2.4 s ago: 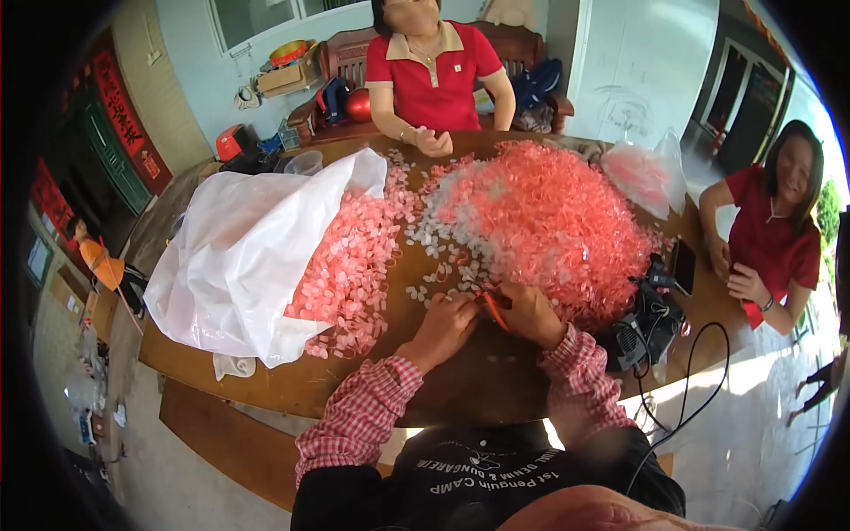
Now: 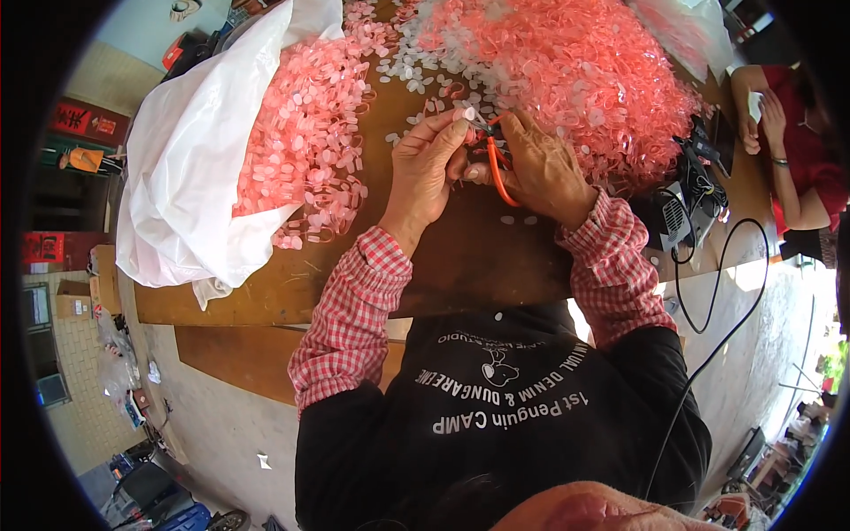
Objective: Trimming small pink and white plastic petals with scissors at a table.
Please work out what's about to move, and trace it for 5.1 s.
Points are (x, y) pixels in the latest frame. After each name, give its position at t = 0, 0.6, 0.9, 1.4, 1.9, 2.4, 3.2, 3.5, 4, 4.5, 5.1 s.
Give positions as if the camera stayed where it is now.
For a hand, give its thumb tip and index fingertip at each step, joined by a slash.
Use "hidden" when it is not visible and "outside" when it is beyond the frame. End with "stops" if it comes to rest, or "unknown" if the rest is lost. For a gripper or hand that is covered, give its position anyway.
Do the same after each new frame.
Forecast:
orange-handled scissors: (493, 149) (493, 154) (512, 120) (523, 111) (515, 120) (511, 122) (491, 155) (488, 151) (497, 145) (487, 144) (505, 135)
small bunch of pink plastic petals: (467, 119) (461, 126) (466, 131) (483, 134) (482, 141) (481, 136) (464, 123) (463, 122) (453, 119) (473, 131) hidden
left hand: (457, 126)/(462, 114) (451, 125)/(457, 119) (464, 137)/(462, 118) (474, 145)/(475, 128) (478, 145)/(483, 144) (483, 143)/(478, 131) (456, 129)/(462, 119) (454, 127)/(463, 125) (450, 125)/(456, 118) (471, 153)/(470, 131) (392, 127)/(390, 116)
right hand: (471, 175)/(505, 125) (476, 160)/(507, 151) (485, 138)/(495, 120) (499, 125)/(501, 119) (492, 133)/(483, 135) (488, 130)/(489, 127) (475, 175)/(499, 129) (468, 172)/(503, 139) (479, 151)/(499, 142) (486, 147)/(493, 131) (499, 138)/(527, 131)

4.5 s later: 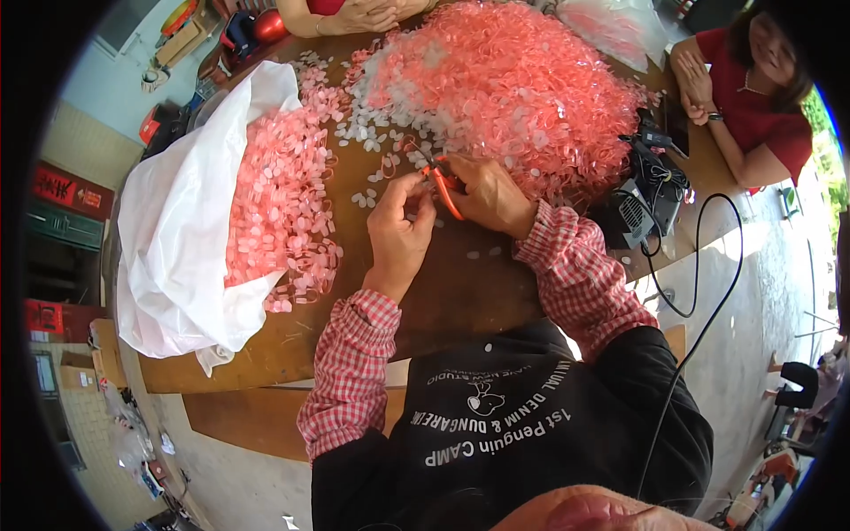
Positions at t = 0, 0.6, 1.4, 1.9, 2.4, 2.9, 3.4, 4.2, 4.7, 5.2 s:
orange-handled scissors: (441, 186) (456, 174) (438, 192) (430, 188) (431, 192) (428, 193) (446, 166) (434, 175) (447, 176) (452, 179)
cluster of pink plastic petals: hidden hidden (354, 180) (387, 186) (401, 185) (404, 180) (416, 185) (426, 187) (429, 186) (433, 190)
left hand: (427, 198)/(422, 177) (353, 186)/(349, 176) (339, 167)/(333, 159) (368, 178)/(373, 166) (389, 178)/(392, 168) (392, 177)/(396, 167) (412, 189)/(409, 174) (425, 195)/(425, 188) stops
right hand: (441, 188)/(445, 173) (451, 178)/(476, 165) (434, 198)/(444, 178) (425, 206)/(429, 161) (422, 215)/(429, 169) (420, 211)/(441, 180) (430, 188)/(432, 174) (435, 190)/(438, 166) (442, 191)/(435, 164) (442, 204)/(435, 187)

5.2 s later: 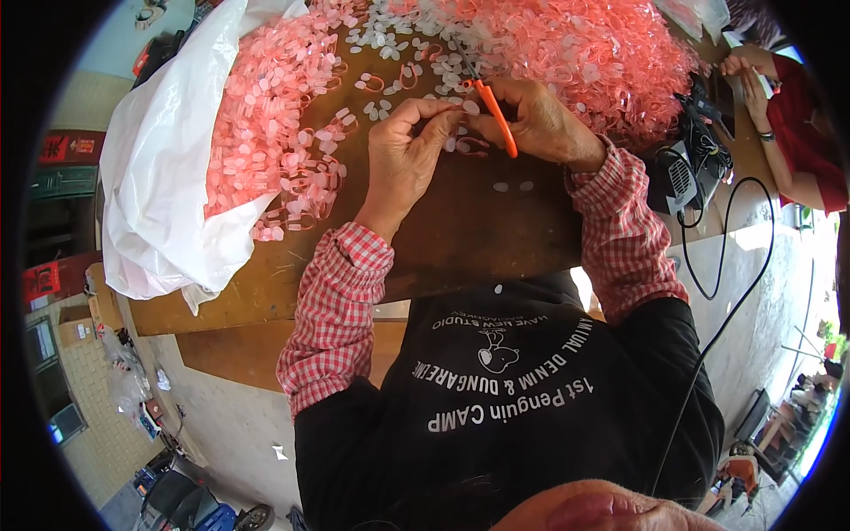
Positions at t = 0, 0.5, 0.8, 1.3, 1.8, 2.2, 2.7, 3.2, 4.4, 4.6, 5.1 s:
orange-handled scissors: (487, 100) (484, 96) (504, 88) (473, 113) (469, 118) (469, 119) (471, 119) (473, 121) (474, 129) stops
cluster of pink plastic petals: (464, 109) (466, 103) (440, 94) (434, 90) (432, 93) (433, 93) (436, 92) (440, 91) (434, 97) stops
left hand: (457, 116)/(457, 111) (462, 117)/(464, 113) (439, 111)/(434, 107) (433, 105)/(428, 97) (429, 105)/(427, 97) (426, 104)/(423, 94) (424, 103)/(421, 93) (429, 102)/(428, 94) (421, 104)/(418, 95) (421, 107)/(419, 94) (421, 111)/(418, 102)
right hand: (473, 126)/(465, 106) (472, 108)/(485, 90) (487, 100)/(499, 70) (466, 142)/(487, 87) (458, 142)/(493, 102) (460, 140)/(493, 108) (462, 135)/(493, 104) (467, 135)/(496, 107) (464, 133)/(501, 123) (464, 124)/(500, 114) (461, 133)/(499, 122)

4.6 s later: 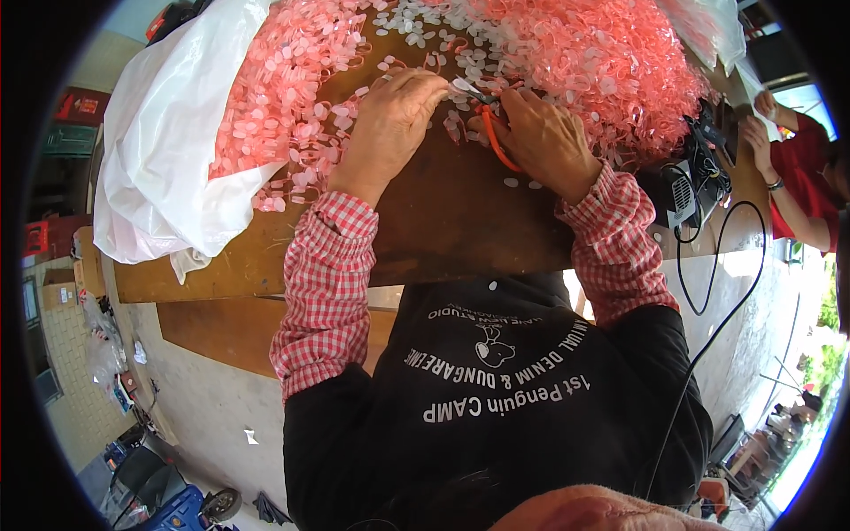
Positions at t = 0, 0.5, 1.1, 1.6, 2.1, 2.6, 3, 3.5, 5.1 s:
orange-handled scissors: (490, 121) (491, 125) (502, 116) (508, 91) (522, 80) (511, 90) (512, 83) (532, 70) (512, 93)
cluster of pink plastic petals: (457, 86) (455, 93) (453, 97) (477, 95) (438, 92) (469, 88) (470, 86) (485, 75) (473, 87)
left hand: (443, 97)/(442, 84) (441, 102)/(440, 92) (437, 102)/(442, 95) (464, 104)/(467, 100) (425, 78)/(427, 83) (453, 93)/(454, 94) (445, 90)/(455, 104) (438, 121)/(430, 121) (456, 99)/(466, 96)
right hand: (481, 120)/(516, 115) (477, 128)/(514, 123) (482, 120)/(489, 116) (478, 110)/(480, 90) (507, 93)/(511, 82) (477, 107)/(488, 88) (486, 95)/(499, 74) (495, 82)/(494, 67) (483, 100)/(488, 86)

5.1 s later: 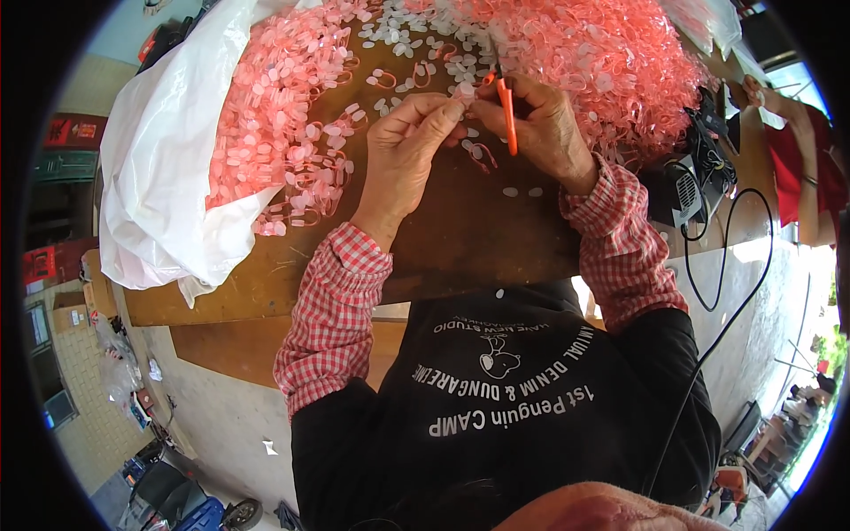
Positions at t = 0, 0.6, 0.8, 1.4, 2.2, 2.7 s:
orange-handled scissors: (505, 98) (511, 91) (515, 93) (486, 113) (484, 130) (484, 129)
cluster of pink plastic petals: (464, 96) (465, 105) (468, 106) (438, 91) (450, 96) (450, 92)
left hand: (447, 109)/(457, 105) (472, 131)/(470, 121) (468, 124)/(467, 113) (421, 94)/(425, 82) (436, 102)/(439, 86) (435, 100)/(438, 82)
right hand: (475, 108)/(480, 92) (481, 102)/(474, 98) (478, 111)/(475, 105) (467, 151)/(496, 97) (464, 166)/(496, 109) (461, 155)/(500, 115)

